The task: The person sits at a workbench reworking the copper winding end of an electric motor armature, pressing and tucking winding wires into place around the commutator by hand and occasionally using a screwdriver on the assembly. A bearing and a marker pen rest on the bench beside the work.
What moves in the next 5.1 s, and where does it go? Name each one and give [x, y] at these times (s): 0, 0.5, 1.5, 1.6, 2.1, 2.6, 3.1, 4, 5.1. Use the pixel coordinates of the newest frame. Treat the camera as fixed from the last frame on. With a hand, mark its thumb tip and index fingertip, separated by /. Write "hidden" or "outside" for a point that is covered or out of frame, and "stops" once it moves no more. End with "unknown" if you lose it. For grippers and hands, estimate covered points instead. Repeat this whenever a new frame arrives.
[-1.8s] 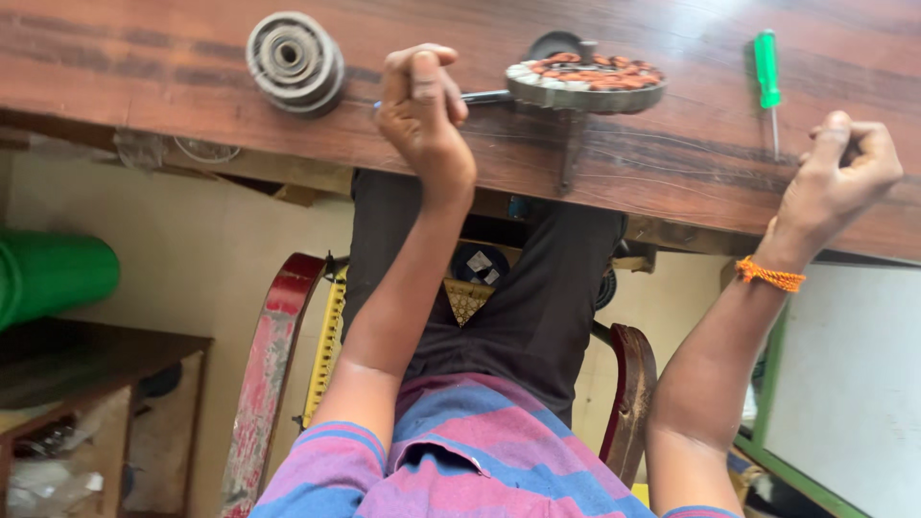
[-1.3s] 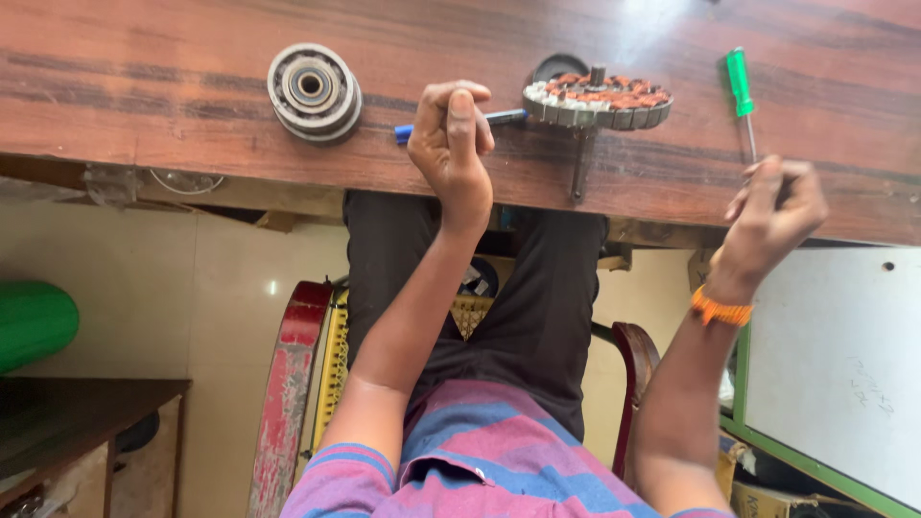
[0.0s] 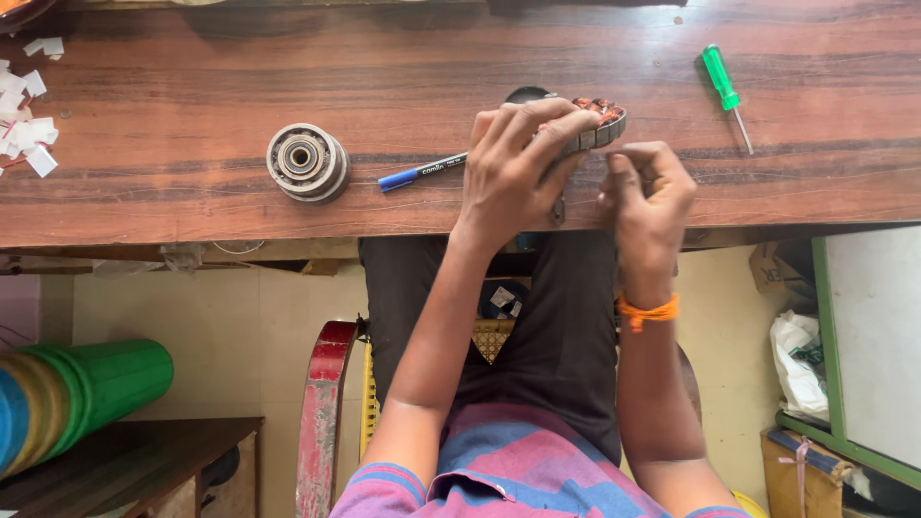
left hand: [589, 162]/[587, 114] [586, 154]/[580, 115] [586, 153]/[580, 114] [585, 152]/[579, 113] [592, 101]/[570, 43] [544, 127]/[554, 125] [593, 159]/[602, 109] [571, 114]/[582, 106] [559, 159]/[559, 134]
right hand: [617, 155]/[615, 159] [617, 131]/[612, 125] [591, 99]/[599, 102] [596, 96]/[605, 101] [583, 51]/[600, 54] [570, 152]/[588, 160] [619, 164]/[615, 158] [593, 96]/[610, 94] [582, 175]/[586, 176]

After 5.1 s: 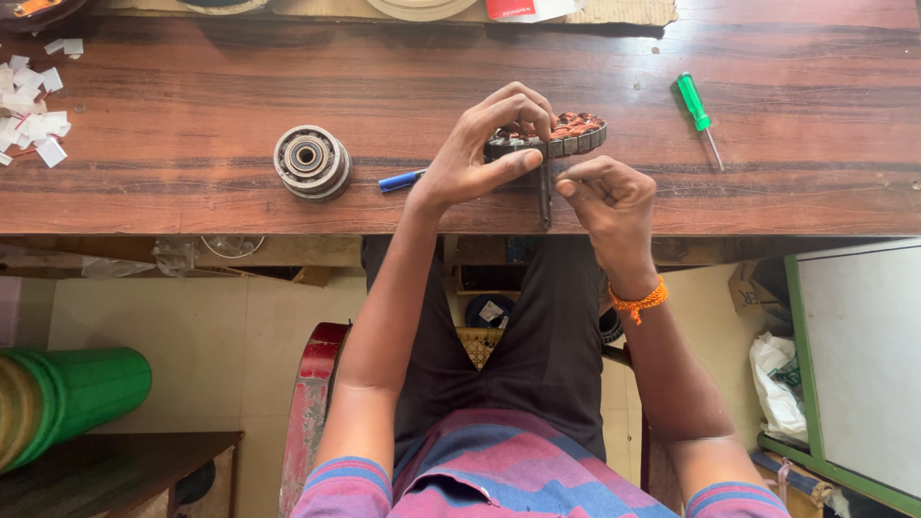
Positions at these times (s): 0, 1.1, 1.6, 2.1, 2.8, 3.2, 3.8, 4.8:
left hand: [541, 160]/[541, 141] [579, 155]/[564, 121] [553, 121]/[561, 116] [547, 146]/[549, 129] [576, 157]/[563, 129] [571, 105]/[573, 94] [561, 160]/[563, 125] [581, 110]/[583, 96]
right hand: [563, 181]/[566, 182] [579, 104]/[580, 102] [565, 118]/[578, 114] [547, 183]/[546, 182] [583, 110]/[584, 107] [570, 79]/[583, 75] [571, 181]/[567, 177] [581, 75]/[593, 76]

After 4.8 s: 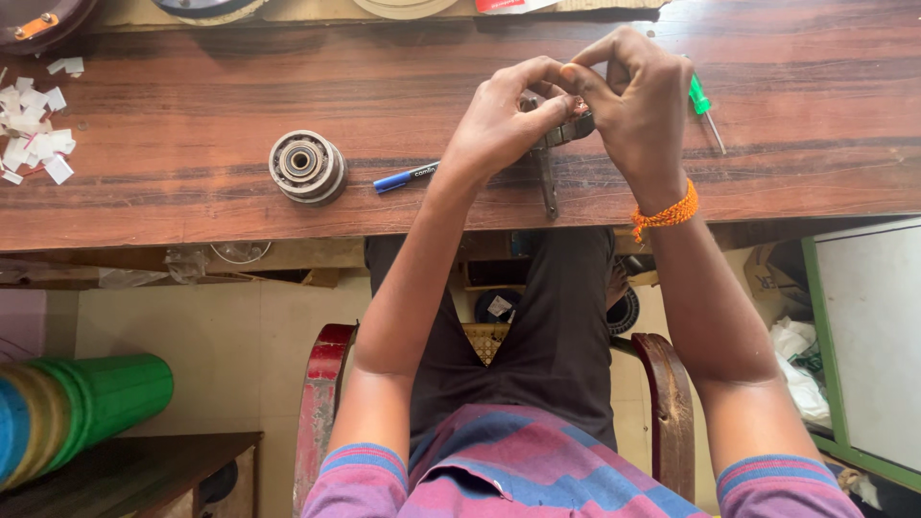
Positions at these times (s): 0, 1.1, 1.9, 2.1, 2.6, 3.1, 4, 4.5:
left hand: [570, 100]/[573, 85] [578, 150]/[568, 114] [570, 111]/[559, 90] [557, 108]/[562, 100] [543, 147]/[549, 112] [569, 158]/[557, 122] [531, 127]/[538, 125] [569, 155]/[560, 119]
right hand: [568, 65]/[581, 64] [581, 156]/[583, 152] [559, 75]/[577, 73] [558, 78]/[576, 80] [547, 178]/[551, 181] [593, 123]/[598, 119] [546, 161]/[555, 161] [601, 146]/[607, 144]

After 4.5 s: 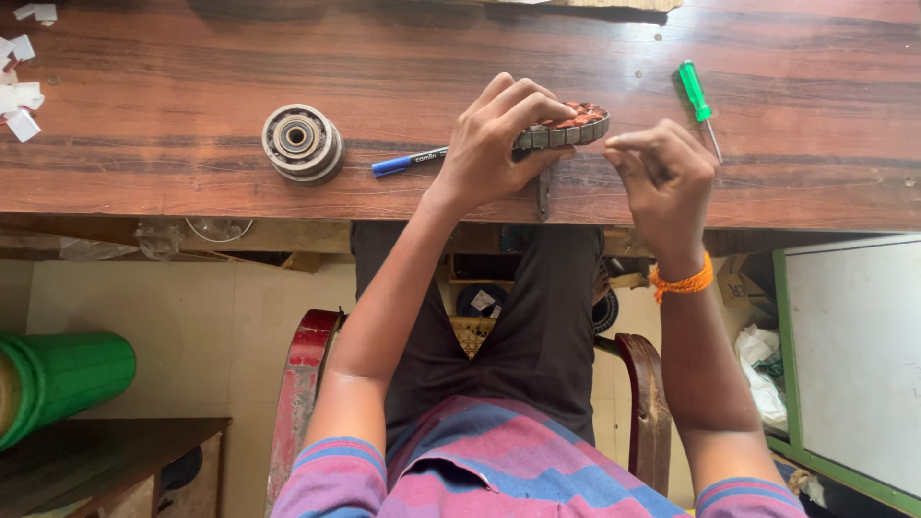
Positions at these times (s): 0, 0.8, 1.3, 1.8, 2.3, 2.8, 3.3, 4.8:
left hand: [574, 152]/[568, 114] [549, 113]/[558, 113] [537, 123]/[543, 123] [568, 155]/[572, 108] [571, 147]/[560, 121] [578, 130]/[555, 113] [540, 124]/[547, 119] [582, 146]/[563, 119]
right hand: [606, 145]/[612, 143] [581, 89]/[597, 93] [557, 155]/[569, 161] [564, 178]/[571, 184] [599, 125]/[606, 126] [571, 84]/[576, 79] [562, 133]/[570, 127] [596, 120]/[602, 122]

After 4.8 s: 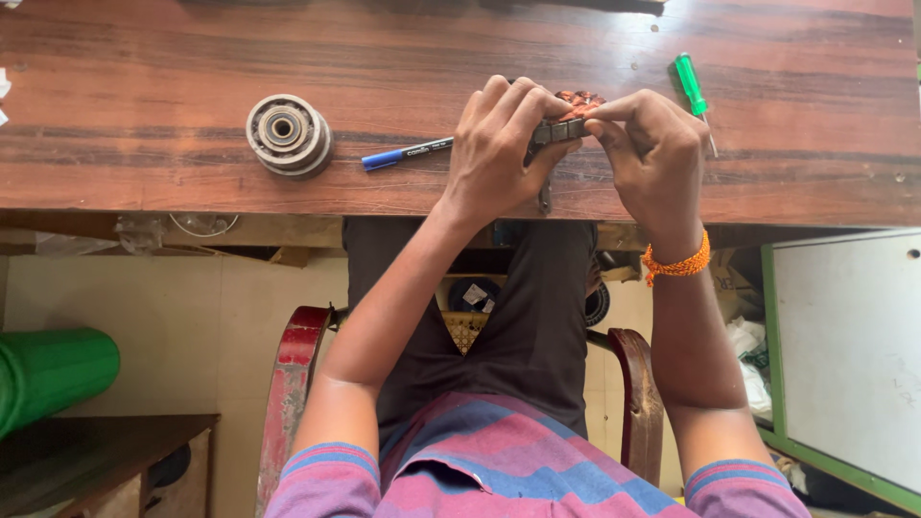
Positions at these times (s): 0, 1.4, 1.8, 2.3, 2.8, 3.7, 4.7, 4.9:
left hand: [578, 142]/[560, 114] [566, 146]/[563, 98] [578, 152]/[565, 108] [577, 139]/[559, 111] [581, 137]/[559, 109] [547, 109]/[556, 102] [574, 161]/[571, 106] [577, 145]/[567, 107]
right hand: [593, 115]/[600, 117] [574, 146]/[585, 161] [601, 143]/[606, 143] [594, 115]/[608, 120] [594, 106]/[612, 111] [577, 102]/[598, 109] [565, 170]/[571, 177] [598, 161]/[601, 159]

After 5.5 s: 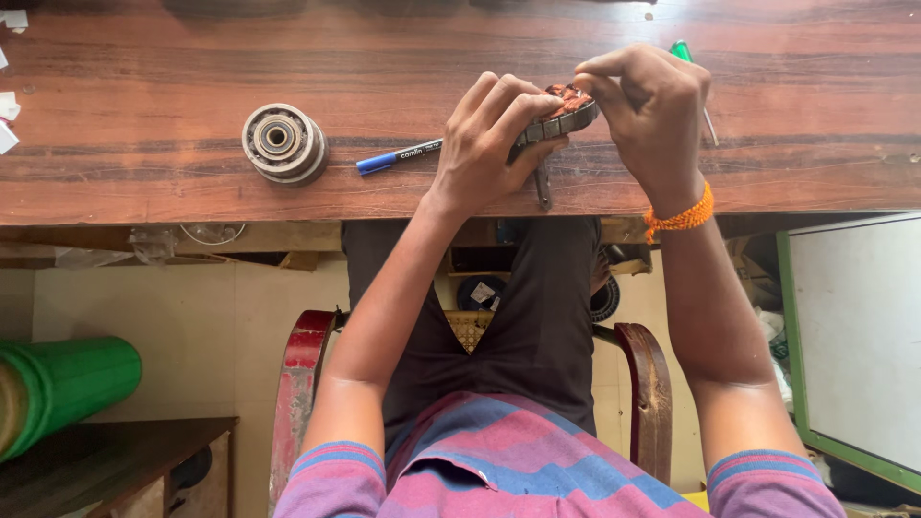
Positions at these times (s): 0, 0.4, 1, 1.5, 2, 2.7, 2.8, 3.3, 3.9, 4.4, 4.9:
left hand: [569, 138]/[554, 96] [561, 82]/[566, 63] [543, 109]/[542, 97] [539, 137]/[538, 107] [573, 140]/[566, 101] [574, 131]/[553, 94] [570, 107]/[544, 74] [543, 99]/[550, 96] [563, 149]/[565, 87] [570, 137]/[560, 102] [562, 77]/[561, 49]
right hand: [581, 70]/[588, 73] [558, 52]/[589, 50] [550, 148]/[561, 144] [558, 155]/[559, 151] [599, 137]/[604, 134] [567, 80]/[576, 70] [563, 75]/[573, 61] [557, 109]/[575, 108] [568, 159]/[577, 168] [594, 106]/[604, 107] [563, 44]/[589, 45]

